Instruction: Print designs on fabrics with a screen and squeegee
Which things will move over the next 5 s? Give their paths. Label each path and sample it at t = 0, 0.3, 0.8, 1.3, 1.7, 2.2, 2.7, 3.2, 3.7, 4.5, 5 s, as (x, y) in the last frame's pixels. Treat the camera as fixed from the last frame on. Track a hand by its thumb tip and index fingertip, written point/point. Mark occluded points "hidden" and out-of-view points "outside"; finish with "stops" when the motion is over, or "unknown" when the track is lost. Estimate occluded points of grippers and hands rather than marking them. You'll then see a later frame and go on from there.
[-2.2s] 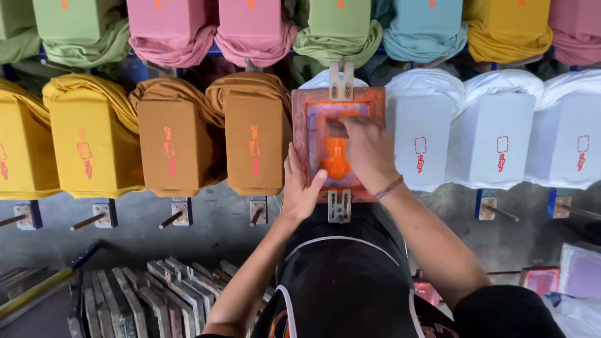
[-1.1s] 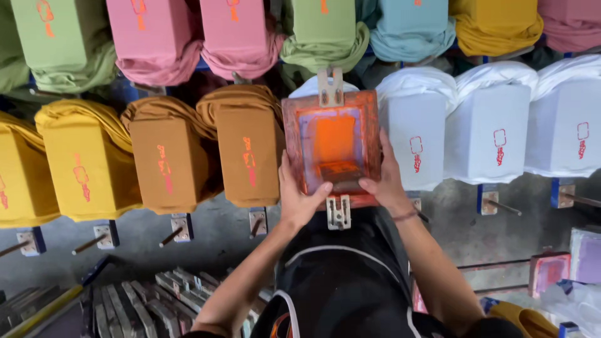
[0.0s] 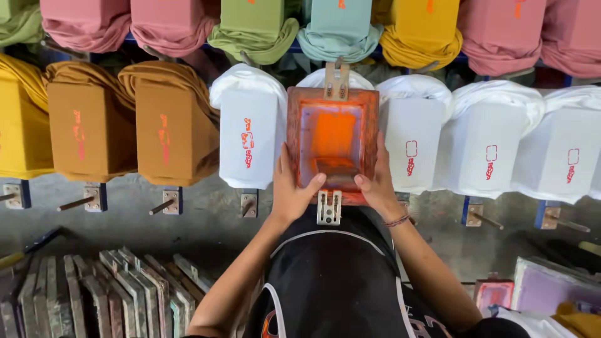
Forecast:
orange wooden printing screen: (332, 146) (331, 145) (328, 144) (327, 145) (329, 146) (419, 156) (432, 156) (429, 151) (426, 150) (422, 148) (534, 168)
small wooden squeegee: (338, 175) (333, 169) (330, 161) (327, 169) (333, 169) (428, 170) (443, 181) (438, 178) (425, 171) (426, 174) (541, 187)
left hand: (324, 172)/(281, 141) (323, 171)/(280, 143) (316, 174)/(281, 144) (324, 181)/(280, 143) (323, 181)/(279, 141) (421, 168)/(366, 141) (435, 178)/(376, 147) (427, 177)/(370, 147) (418, 173)/(369, 148) (425, 184)/(371, 144) (554, 183)/(473, 146)
right hand: (355, 175)/(383, 135) (317, 192)/(328, 142) (341, 168)/(324, 152) (332, 173)/(333, 161) (348, 177)/(383, 137) (446, 165)/(468, 143) (455, 173)/(472, 133) (424, 201)/(464, 139) (436, 175)/(422, 158) (440, 183)/(477, 143) (566, 177)/(566, 147)

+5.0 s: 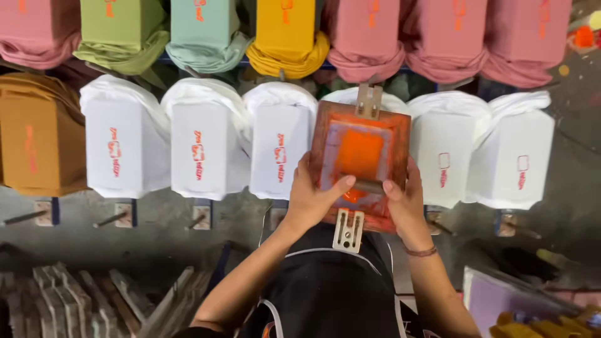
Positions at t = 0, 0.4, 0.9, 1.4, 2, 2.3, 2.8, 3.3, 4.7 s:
orange wooden printing screen: (359, 166) (374, 159) (371, 158) (371, 155) (368, 152) (366, 156) (449, 169) (468, 168) (463, 159)
small wooden squeegee: (365, 186) (382, 173) (373, 181) (371, 145) (370, 177) (372, 182) (463, 186) (481, 175) (471, 181)
left hand: (359, 181)/(312, 147) (380, 168)/(325, 150) (367, 185)/(320, 158) (369, 185)/(318, 156) (370, 190)/(318, 153) (367, 192)/(316, 154) (454, 184)/(390, 154) (492, 176)/(416, 159) (473, 188)/(409, 155)
right hand: (374, 174)/(403, 145) (394, 160)/(414, 135) (396, 179)/(415, 145) (377, 161)/(368, 144) (382, 189)/(368, 173) (390, 196)/(423, 149) (485, 176)/(491, 154) (500, 161)/(497, 144) (502, 179)/(506, 140)

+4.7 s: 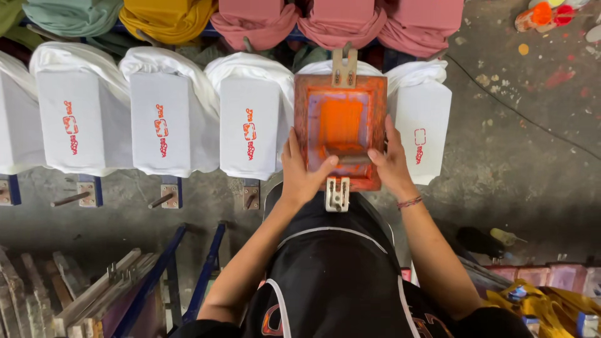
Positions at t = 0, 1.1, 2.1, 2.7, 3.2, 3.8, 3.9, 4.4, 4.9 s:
orange wooden printing screen: (340, 132) (341, 126) (438, 138) (443, 136) (439, 133) (440, 133) (441, 131) (469, 134) (281, 270)
small wooden squeegee: (347, 156) (343, 154) (451, 147) (448, 162) (439, 150) (437, 161) (443, 162) (477, 172) (317, 278)
left hand: (339, 162)/(290, 129) (338, 164)/(292, 125) (454, 139)/(382, 126) (441, 158)/(382, 131) (432, 151)/(381, 129) (446, 170)/(383, 129) (444, 165)/(381, 127) (472, 189)/(392, 143) (302, 306)/(251, 297)
right hand: (371, 153)/(391, 114) (354, 158)/(340, 147) (470, 140)/(479, 122) (460, 170)/(493, 117) (450, 148)/(437, 136) (444, 171)/(439, 154) (439, 180)/(450, 138) (510, 184)/(507, 117) (321, 278)/(283, 213)

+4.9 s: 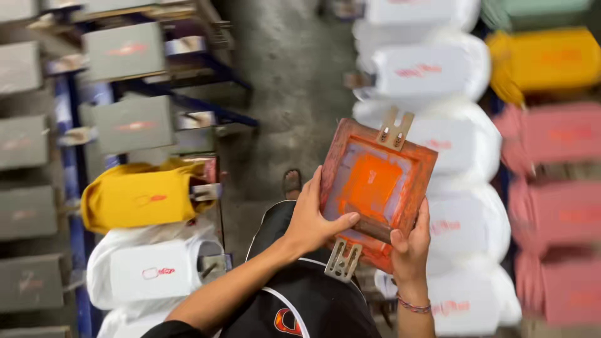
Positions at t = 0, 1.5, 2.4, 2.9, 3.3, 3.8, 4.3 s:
orange wooden printing screen: (374, 192) (99, 222) (103, 218) (99, 223) (99, 223) (99, 222) (104, 220)
small wooden squeegee: (373, 228) (108, 208) (131, 205) (111, 195) (112, 193) (91, 218) (110, 204)
left hand: (356, 217)/(319, 167) (64, 239)/(112, 261) (110, 228)/(126, 256) (104, 246)/(122, 257) unknown
right hand: (396, 232)/(416, 188) (91, 198)/(98, 182) (133, 198)/(131, 205) (117, 194)/(117, 189) (127, 198)/(112, 187) (100, 216)/(92, 215) (112, 206)/(113, 208)

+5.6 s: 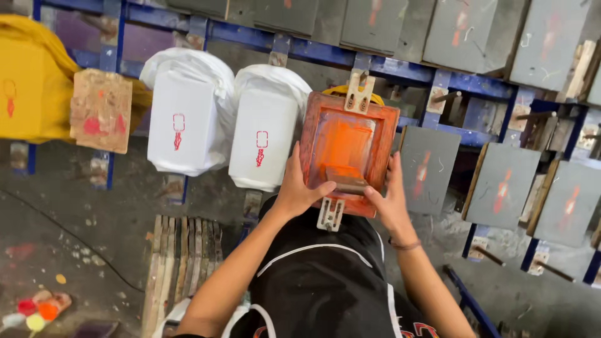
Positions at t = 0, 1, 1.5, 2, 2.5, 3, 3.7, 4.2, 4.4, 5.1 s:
orange wooden printing screen: (347, 154) (255, 133) (249, 131) (248, 135) (245, 131) (256, 139) (158, 116) (151, 114) (148, 115) (140, 110)
small wooden squeegee: (347, 182) (260, 150) (253, 154) (255, 140) (255, 159) (257, 165) (165, 132) (155, 140) (150, 145) (167, 119)
left hand: (335, 188)/(294, 144) (230, 146)/(207, 121) (232, 157)/(209, 124) (225, 159)/(208, 127) (228, 167)/(206, 122) (233, 171)/(209, 127) (106, 125)/(106, 106) (110, 138)/(106, 102) (109, 140)/(105, 102) (113, 139)/(111, 105)
right hand: (361, 191)/(399, 152) (280, 146)/(315, 126) (249, 162)/(299, 115) (262, 143)/(253, 137) (259, 159)/(253, 156) (273, 169)/(310, 138) (187, 131)/(230, 113) (172, 143)/(224, 111) (165, 145)/(221, 110) (171, 125)/(165, 116)

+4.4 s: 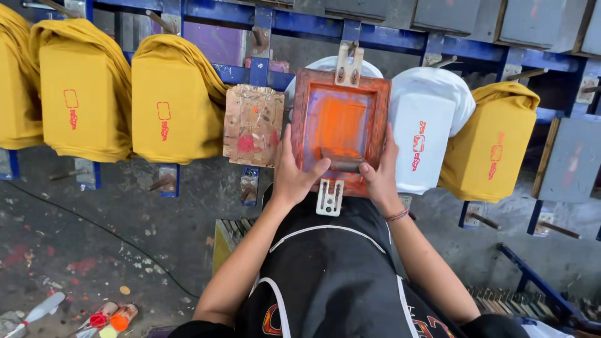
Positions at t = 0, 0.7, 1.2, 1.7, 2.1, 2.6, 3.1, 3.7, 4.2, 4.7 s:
orange wooden printing screen: (339, 133) (336, 129) (336, 122) (337, 131) (273, 134) (129, 109) (133, 106) (120, 103) stops
small wooden squeegee: (342, 162) (343, 134) (341, 155) (340, 162) (281, 167) (140, 124) (138, 136) (156, 115) (145, 86) (107, 130)
left hand: (332, 164)/(287, 123) (324, 162)/(286, 124) (328, 167)/(286, 119) (328, 168)/(284, 124) (256, 174)/(213, 128) (79, 114)/(80, 100) (94, 135)/(83, 98) (97, 133)/(88, 102) (90, 134)/(89, 103) (95, 140)/(84, 102)
right hand: (360, 162)/(393, 120) (348, 140)/(340, 131) (348, 157)/(335, 148) (355, 168)/(386, 129) (306, 166)/(336, 117) (145, 109)/(196, 86) (156, 138)/(203, 99) (156, 122)/(152, 121) (149, 99)/(142, 92) (105, 158)/(136, 86)

